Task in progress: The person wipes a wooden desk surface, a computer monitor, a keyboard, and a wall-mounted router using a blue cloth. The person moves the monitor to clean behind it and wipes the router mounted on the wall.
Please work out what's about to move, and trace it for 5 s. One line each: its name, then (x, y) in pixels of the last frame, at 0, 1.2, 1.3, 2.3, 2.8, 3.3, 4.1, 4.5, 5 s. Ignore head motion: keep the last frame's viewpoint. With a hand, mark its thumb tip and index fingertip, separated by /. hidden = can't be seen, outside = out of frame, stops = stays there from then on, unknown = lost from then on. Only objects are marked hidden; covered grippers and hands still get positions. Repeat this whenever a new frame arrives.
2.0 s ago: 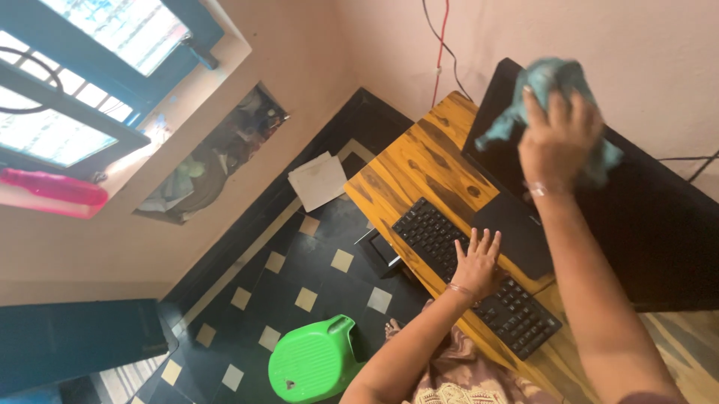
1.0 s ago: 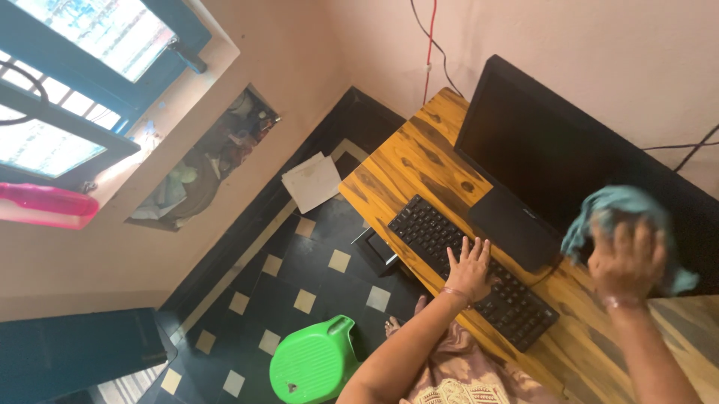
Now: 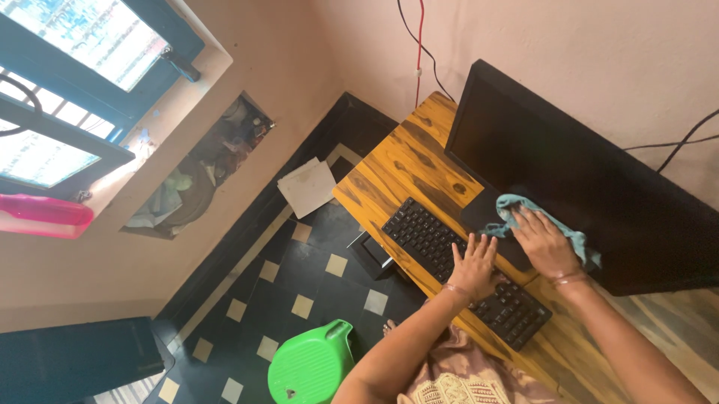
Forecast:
blue cleaning cloth: (535, 222) (491, 224) (483, 224) (460, 258) (483, 285) (466, 249) (543, 303) (570, 311) (592, 278)
left hand: (503, 281)/(493, 237) (458, 299)/(416, 256) (450, 296)/(418, 258) (432, 315)/(421, 267) (428, 314)/(429, 271) (423, 307)/(427, 265) (471, 310)/(431, 263) (499, 321)/(450, 273) (484, 318)/(446, 274)
right hand: (524, 232)/(515, 218) (478, 231)/(468, 211) (473, 230)/(461, 212) (449, 278)/(438, 257) (473, 309)/(455, 289) (447, 259)/(438, 237) (542, 326)/(527, 304) (555, 329)/(550, 303) (574, 279)/(575, 256)

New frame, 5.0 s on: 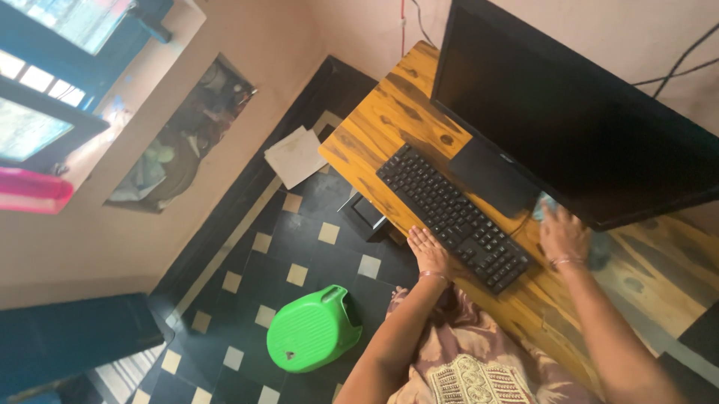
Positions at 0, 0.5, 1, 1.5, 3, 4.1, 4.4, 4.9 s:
blue cleaning cloth: (562, 222) (548, 281) (399, 231) (391, 191) (443, 139) (464, 198) (486, 209) (451, 243)
left hand: (459, 268)/(422, 228) (442, 277)/(412, 238) (391, 290)/(361, 254) (382, 279)/(360, 242) (364, 244)/(364, 217) (351, 242)/(346, 209) (368, 255)/(365, 214) (404, 270)/(408, 239)
right hand: (544, 224)/(545, 202) (531, 291)/(528, 268) (383, 248)/(372, 232) (375, 202)/(363, 187) (403, 139)/(413, 119) (448, 208)/(444, 184) (474, 227)/(467, 198) (437, 256)/(429, 235)

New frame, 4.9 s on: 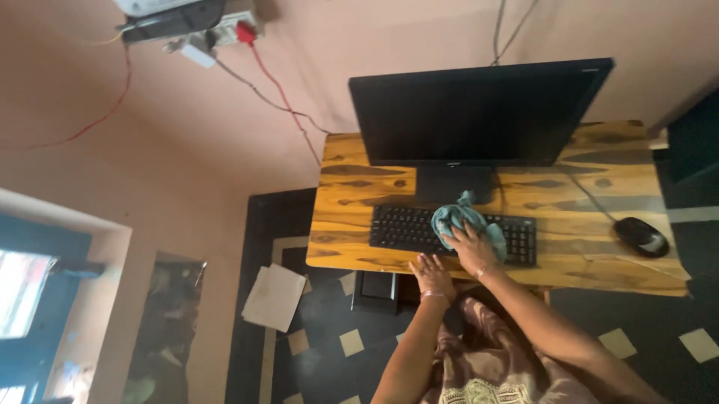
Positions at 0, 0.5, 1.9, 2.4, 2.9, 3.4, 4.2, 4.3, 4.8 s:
blue cleaning cloth: (465, 224) (519, 235) (558, 202) (565, 236) (621, 283) (569, 273) (557, 283) (531, 283) (511, 279)
left hand: (450, 279)/(432, 252) (475, 272)/(431, 254) (537, 299)/(502, 268) (534, 300)/(498, 270) (534, 300)/(499, 273) (509, 304)/(486, 269) (423, 301)/(431, 261) (422, 303)/(425, 260) (417, 305)/(414, 256)
right hand: (465, 243)/(444, 232) (515, 253)/(495, 237) (538, 224)/(530, 202) (549, 262)/(538, 239) (603, 306)/(580, 282) (556, 296)/(546, 278) (531, 295)/(529, 278) (504, 293)/(503, 280) (503, 291)/(494, 274)

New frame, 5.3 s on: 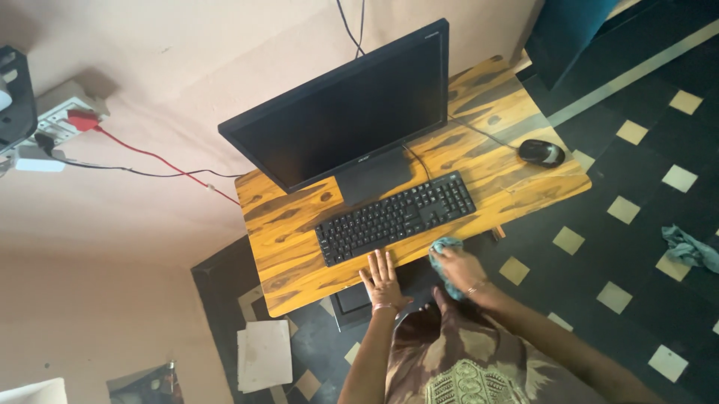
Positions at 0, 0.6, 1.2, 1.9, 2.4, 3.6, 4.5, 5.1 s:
blue cleaning cloth: (447, 258) (506, 207) (547, 197) (581, 143) (549, 145) (509, 62) (527, 71) (585, 158)
black wired mouse: (540, 154) (540, 154) (540, 154) (537, 163) (497, 177) (511, 163) stops
left hand: (414, 301)/(385, 251) (436, 285)/(394, 249) (528, 210)/(495, 193) (552, 183)/(548, 156) (518, 195)/(510, 172) (535, 196)/(518, 171) (550, 173)/(539, 139) (557, 180)/(532, 141)
right hand: (446, 267)/(436, 250) (494, 223)/(484, 200) (549, 229)/(532, 205) (584, 151)/(582, 124) (538, 156)/(522, 137) (481, 76)/(471, 65) (496, 90)/(486, 75) (562, 183)/(547, 163)

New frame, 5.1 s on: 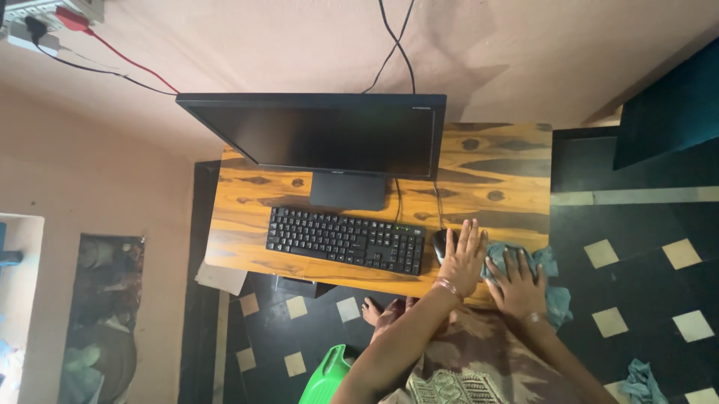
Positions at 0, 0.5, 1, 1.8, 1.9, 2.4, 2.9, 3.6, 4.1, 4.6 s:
blue cleaning cloth: (526, 274) (548, 148) (540, 266) (489, 128) (472, 126) (558, 150) (540, 252) (339, 66) (400, 63) (272, 83)
black Acer monitor: (326, 136) (326, 136) (326, 136) (326, 136) (326, 136) (326, 136) (326, 136) (326, 136) (328, 105) (343, 103)
left hand: (483, 278)/(484, 230) (486, 285)/(490, 237) (495, 272)/(510, 231) (512, 245)/(507, 216) (508, 249)/(511, 218) (501, 245)/(501, 220) (479, 244)/(475, 212) (226, 118)/(189, 93) (204, 66)/(204, 51) (192, 68)/(227, 69)
right hand: (490, 281)/(490, 255) (519, 149)/(537, 126) (514, 267)/(531, 247) (456, 120)/(464, 105) (440, 125)/(443, 105) (522, 156)/(534, 133) (512, 260)/(518, 235) (318, 86)/(291, 61) (367, 82)/(369, 54) (268, 108)/(235, 77)

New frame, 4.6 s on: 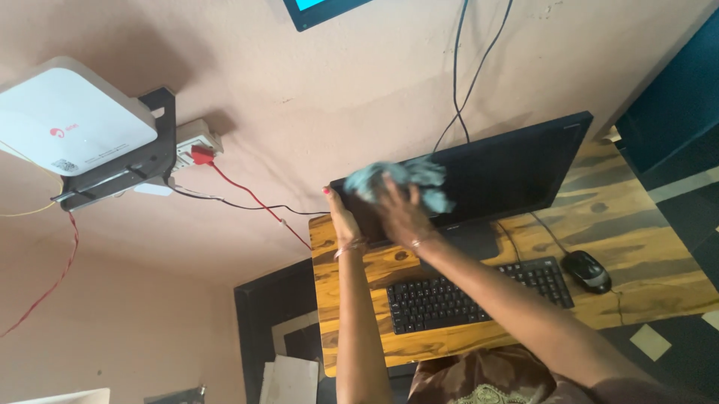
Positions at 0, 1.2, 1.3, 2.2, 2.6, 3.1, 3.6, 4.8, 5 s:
blue cleaning cloth: (398, 184) (405, 220) (419, 224) (451, 166) (432, 174) (571, 166) (600, 230) (651, 322) (660, 327)
black Acer monitor: (458, 184) (458, 183) (457, 183) (458, 184) (457, 183) (452, 200) (463, 249) (477, 299) (491, 310)
left hand: (325, 190)/(334, 186) (332, 188)/(338, 186) (333, 188)/(343, 191) (333, 188)/(343, 192) (330, 191)/(336, 197) (331, 205)/(322, 209) (342, 276)/(345, 265) (528, 378)/(525, 377) (545, 391)/(540, 366)
right hand: (395, 207)/(362, 189) (405, 241)/(376, 241) (419, 245)/(397, 243) (400, 182)/(392, 162) (399, 185)/(391, 158) (549, 166)/(557, 137) (612, 228)/(613, 213) (666, 335)/(659, 319) (676, 340)/(667, 321)

